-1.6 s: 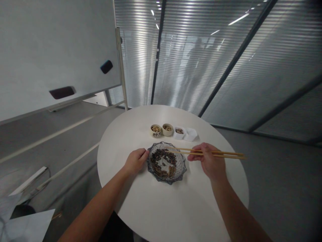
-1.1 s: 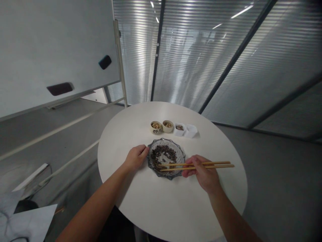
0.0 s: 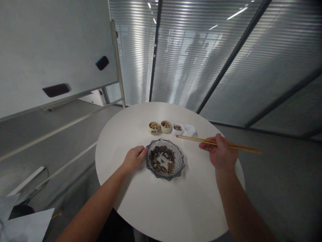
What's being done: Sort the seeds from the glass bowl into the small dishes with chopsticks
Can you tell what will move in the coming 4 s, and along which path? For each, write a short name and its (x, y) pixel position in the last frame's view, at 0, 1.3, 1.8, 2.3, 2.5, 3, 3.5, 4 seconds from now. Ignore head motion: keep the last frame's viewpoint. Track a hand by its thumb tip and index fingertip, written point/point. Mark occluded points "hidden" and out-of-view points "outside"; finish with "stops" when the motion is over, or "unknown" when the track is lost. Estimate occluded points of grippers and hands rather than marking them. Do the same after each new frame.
pair of wooden chopsticks: (217, 144) (191, 165) (189, 168) (189, 165) (189, 165) (208, 159) (208, 142) (208, 130)
small brown seed: hidden hidden hidden hidden hidden (165, 147) (172, 135) (178, 126)
right hand: (217, 133)/(211, 139) (184, 156)/(180, 162) (180, 161)/(176, 165) (181, 158)/(177, 164) (181, 156)/(178, 164) (198, 147)/(192, 153) unknown

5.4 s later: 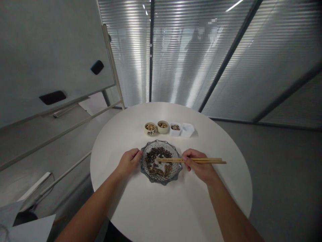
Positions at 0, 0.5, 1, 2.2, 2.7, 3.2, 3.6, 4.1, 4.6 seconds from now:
pair of wooden chopsticks: (191, 161) (187, 160) (183, 161) (203, 164) (200, 169) (194, 170) (196, 174) (200, 170) (202, 164)
small brown seed: hidden hidden hidden hidden hidden hidden hidden (159, 165) (162, 156)
right hand: (182, 156)/(184, 161) (189, 153)/(182, 159) (184, 153)/(183, 159) (199, 153)/(194, 163) (195, 158)/(195, 167) (190, 161)/(191, 171) (198, 161)/(193, 173) (207, 158)/(200, 168) (211, 152)/(205, 162)

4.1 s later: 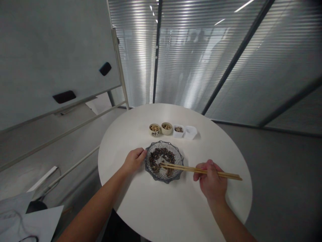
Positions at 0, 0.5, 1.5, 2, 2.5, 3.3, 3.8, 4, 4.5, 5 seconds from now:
pair of wooden chopsticks: (202, 171) (204, 166) (209, 137) (211, 141) (198, 170) (183, 163) (182, 166) (183, 166) (187, 170) (184, 163)
small brown seed: (163, 164) (165, 156) (181, 125) hidden hidden hidden hidden hidden hidden hidden
right hand: (209, 160)/(202, 169) (213, 155)/(207, 164) (218, 130)/(212, 136) (214, 134)/(210, 139) (196, 163)/(192, 169) (181, 154)/(182, 163) (178, 159)/(177, 166) (180, 158)/(178, 165) (185, 162)/(180, 168) (179, 157)/(180, 163)

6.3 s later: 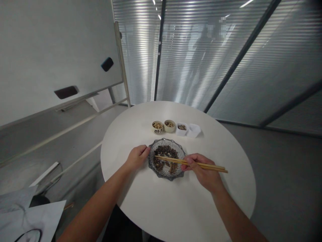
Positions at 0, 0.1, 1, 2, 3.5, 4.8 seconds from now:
pair of wooden chopsticks: (191, 163) (191, 163) (189, 161) (187, 167) (188, 160) (187, 157)
right hand: (186, 158)/(185, 162) (187, 157)/(185, 162) (187, 151)/(184, 159) (178, 163)/(181, 165) (179, 153)/(177, 157) (179, 151)/(176, 154)

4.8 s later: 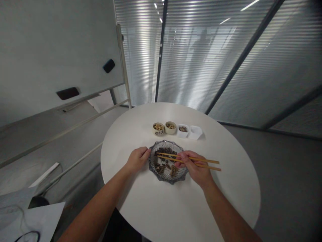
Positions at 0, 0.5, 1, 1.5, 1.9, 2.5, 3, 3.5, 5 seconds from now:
pair of wooden chopsticks: (189, 160) (188, 160) (188, 162) (195, 162) (192, 162) (192, 162) (216, 160) (217, 136) (187, 159)
right hand: (181, 153)/(177, 157) (179, 153)/(175, 156) (181, 154)/(178, 158) (188, 155)/(184, 158) (185, 155)/(180, 159) (184, 154)/(181, 157) (207, 149)/(201, 150) (213, 128)/(210, 131) (178, 153)/(176, 159)

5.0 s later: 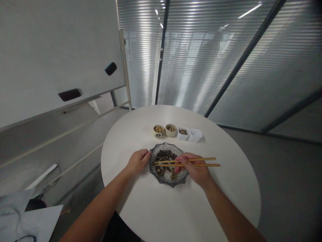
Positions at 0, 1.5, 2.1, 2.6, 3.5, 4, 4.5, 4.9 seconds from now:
pair of wooden chopsticks: (187, 162) (218, 138) (227, 161) (208, 174) (210, 175) (224, 168) (216, 137) (224, 146)
right hand: (179, 156)/(176, 161) (215, 130)/(213, 135) (217, 153)/(212, 155) (202, 165)/(198, 168) (202, 165)/(199, 169) (219, 158)/(214, 162) (215, 129)/(214, 134) (225, 140)/(220, 144)

